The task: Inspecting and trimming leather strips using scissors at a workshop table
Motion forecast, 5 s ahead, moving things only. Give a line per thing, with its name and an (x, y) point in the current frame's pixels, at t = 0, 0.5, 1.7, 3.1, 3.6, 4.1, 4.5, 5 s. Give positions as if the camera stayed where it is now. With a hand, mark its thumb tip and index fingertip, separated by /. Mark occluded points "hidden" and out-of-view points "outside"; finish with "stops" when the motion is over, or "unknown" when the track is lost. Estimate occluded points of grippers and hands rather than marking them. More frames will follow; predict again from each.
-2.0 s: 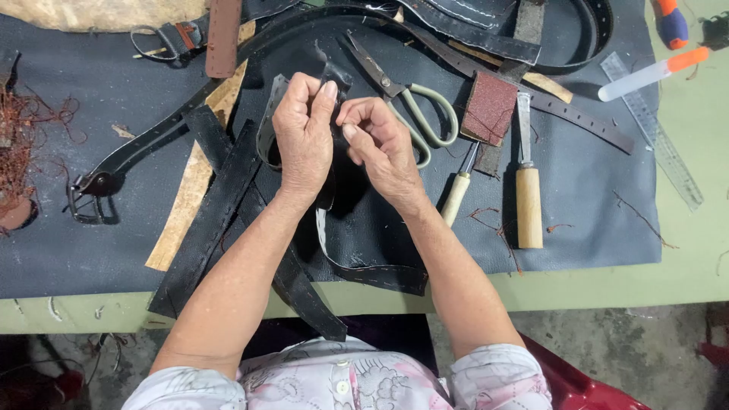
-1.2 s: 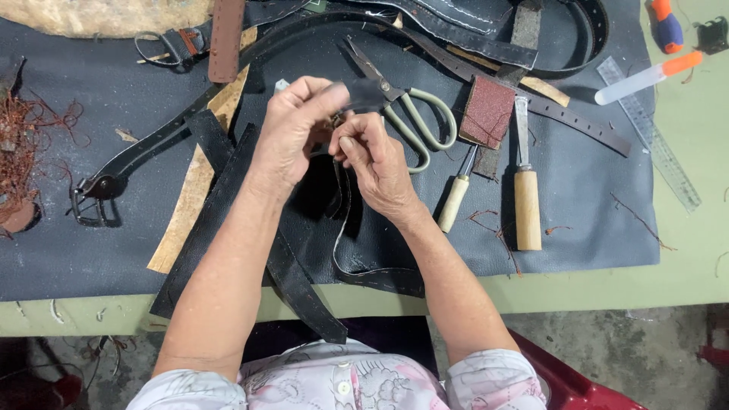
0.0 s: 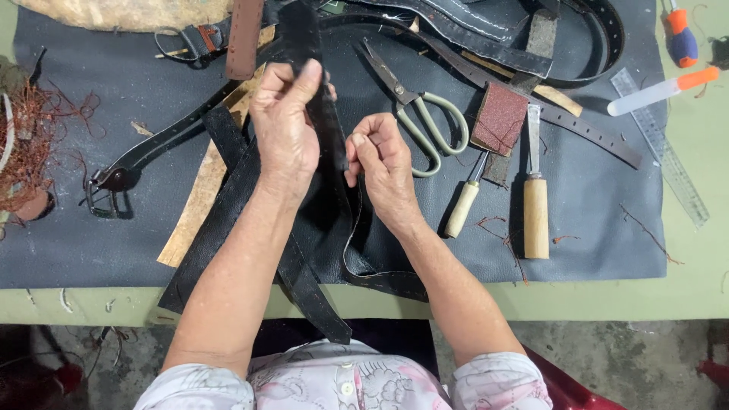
short perforated black leather strip: (321, 102) (277, 69) (334, 129) (353, 145) stops
long black leather strip with white backing: (361, 211) (343, 168) stops
awl with pale wooden handle: (465, 203) (465, 203) (465, 203) (465, 203) (465, 203) (465, 203) (465, 203) (481, 183)
chisel with thick wooden handle: (535, 198) (535, 198) (535, 198) (535, 198) (535, 198) (535, 198) (539, 193) (566, 175)
left hand: (315, 65)/(308, 81) (215, 9)/(218, 26) (308, 53)/(314, 59) (493, 153)/(489, 84) unknown
right hand: (354, 133)/(358, 140) (498, 93)/(496, 93) (436, 173)/(441, 159) (509, 129)/(519, 125) (462, 124)/(462, 114) (549, 192)/(553, 188) (489, 232)/(496, 232) (564, 210)/(598, 177)

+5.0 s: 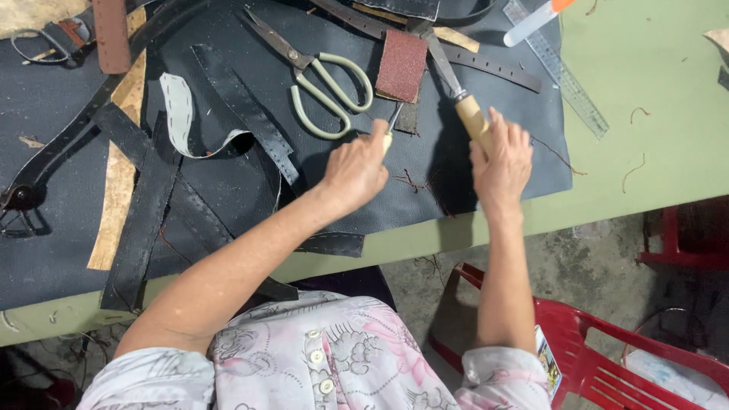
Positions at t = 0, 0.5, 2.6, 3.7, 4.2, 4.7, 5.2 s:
short perforated black leather strip: (253, 120) (253, 120) (253, 120) (253, 120) (229, 82) (276, 69) (243, 79)
long black leather strip with white backing: (253, 146) (253, 146) (253, 146) (260, 151) (202, 140) (216, 146) (250, 182)
awl with pale wooden handle: (386, 139) (337, 135) (251, 75) (388, 95) (386, 111) stops
reddish-brown thread scraps: (410, 181) (394, 180) hidden hidden hidden hidden hidden
left hand: (376, 172)/(381, 138) (333, 164)/(340, 124) (263, 123)/(242, 125) (188, 126)/(157, 122) (152, 36)/(113, 38) (196, 53)/(153, 4) (241, 90)/(253, 91)
right hand: (470, 149)/(490, 114) (375, 210)/(410, 171) unknown

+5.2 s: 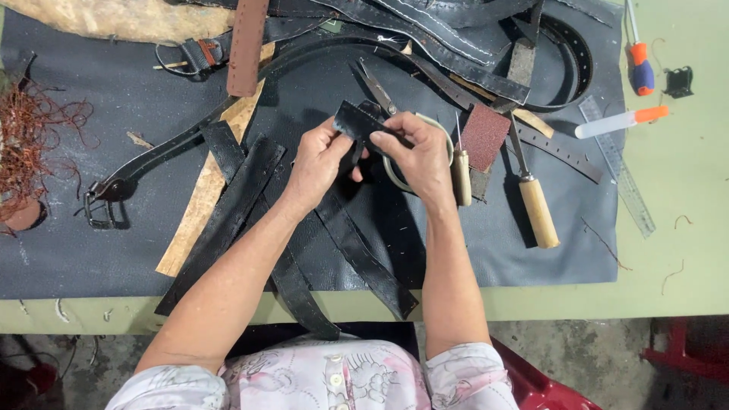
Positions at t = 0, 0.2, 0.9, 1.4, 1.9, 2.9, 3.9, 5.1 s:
short perforated black leather strip: (364, 125) (364, 129) (358, 134) (393, 173) (367, 180) (367, 172) (357, 175) (366, 177)
long black leather strip with white backing: (336, 216) (338, 218) (337, 230) (338, 226) (343, 237) (338, 231) (354, 246) (359, 248)
left hand: (353, 132)/(364, 135) (355, 136)/(364, 144) (345, 129)/(349, 144) (344, 125)/(347, 119) (349, 133)/(354, 122) (359, 135)/(359, 124) (362, 146)/(365, 133) (366, 149)/(375, 138)
right hand: (371, 135)/(380, 129) (369, 139)/(377, 136) (368, 139)/(372, 149) (395, 135)/(399, 145) (364, 139)/(369, 150) (373, 126)/(379, 130) (380, 135)/(389, 102) (399, 128)/(400, 112)

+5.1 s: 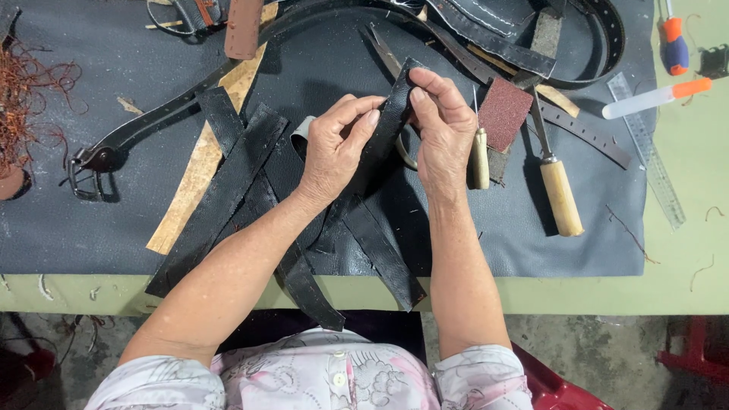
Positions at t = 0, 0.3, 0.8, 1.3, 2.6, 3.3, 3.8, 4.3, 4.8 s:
short perforated black leather strip: (376, 146) (377, 149) (360, 148) (363, 147) (387, 117) (393, 98) (394, 100) (385, 108) (381, 123)
left hand: (377, 113)/(387, 102) (388, 123)/(386, 105) (375, 111)/(376, 100) (376, 110)/(364, 87) (376, 119)/(375, 119) (375, 105)/(366, 104) (373, 102)/(365, 98) (384, 114)/(375, 101) (381, 113)/(372, 118)
right hand: (414, 92)/(415, 74) (409, 94)/(409, 74) (384, 111)/(382, 87) (392, 105)/(385, 110) (392, 111)/(397, 104) (430, 86)/(436, 84) (428, 88)/(432, 87) (398, 100)/(403, 97) (397, 99)/(395, 84)

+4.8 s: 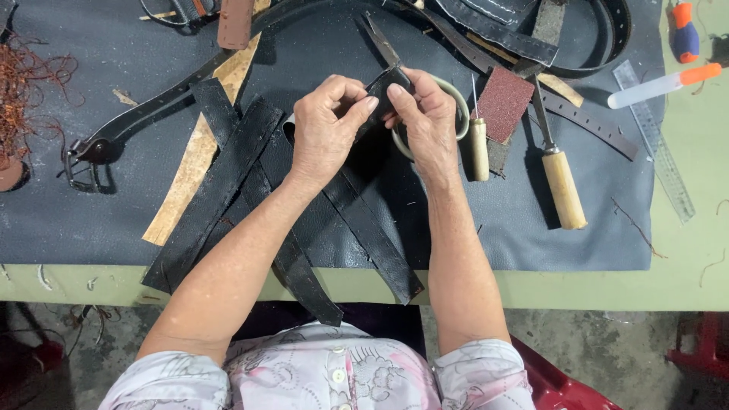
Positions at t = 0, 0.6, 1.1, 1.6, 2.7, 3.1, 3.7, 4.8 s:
short perforated black leather strip: (376, 112) (368, 118) (369, 120) (371, 129) (349, 93) (341, 121) (349, 134) (359, 129)
long black leather strip with white backing: (355, 214) (353, 215) (354, 215) (354, 216) (361, 219) (368, 222) (348, 201) (348, 201)
left hand: (375, 101)/(365, 106) (370, 102)/(361, 112) (372, 100)/(360, 105) (379, 107)/(364, 112) (346, 8)/outside (343, 59)/(329, 37) (334, 58)/(317, 50) (342, 66)/(338, 53)
right hand: (391, 87)/(390, 72) (387, 87)/(386, 89) (386, 89)/(388, 81) (394, 83)/(393, 88) (377, 94)/(366, 91) (355, 101)/(355, 100) (353, 106)/(351, 110) (359, 95)/(357, 99)

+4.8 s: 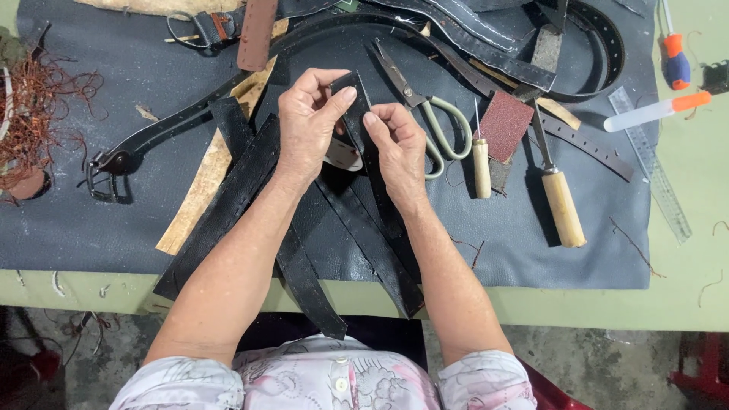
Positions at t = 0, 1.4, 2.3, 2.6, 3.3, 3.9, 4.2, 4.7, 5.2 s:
short perforated black leather strip: (368, 148) (374, 151) (377, 163) (378, 164) (383, 167) (372, 162) (371, 164) (366, 163) (361, 162)
long black leather strip with white backing: (355, 216) (354, 219) (354, 222) (353, 220) (354, 221) (348, 222) (344, 217) (360, 230) (361, 231)
left hand: (354, 90)/(350, 77) (367, 105)/(355, 77) (375, 107)/(370, 106) (373, 104)/(372, 105) (376, 108)/(375, 107) (376, 104)/(373, 99) (379, 110)/(372, 104) (382, 113)/(375, 100) (377, 114)/(380, 109)
right hand: (369, 116)/(367, 120) (375, 108)/(382, 85) (392, 102)/(396, 85) (395, 102)/(397, 91) (399, 98)/(400, 92) (395, 98)/(399, 92) (395, 97)/(400, 85) (397, 99)/(402, 89) (400, 97)/(397, 86)

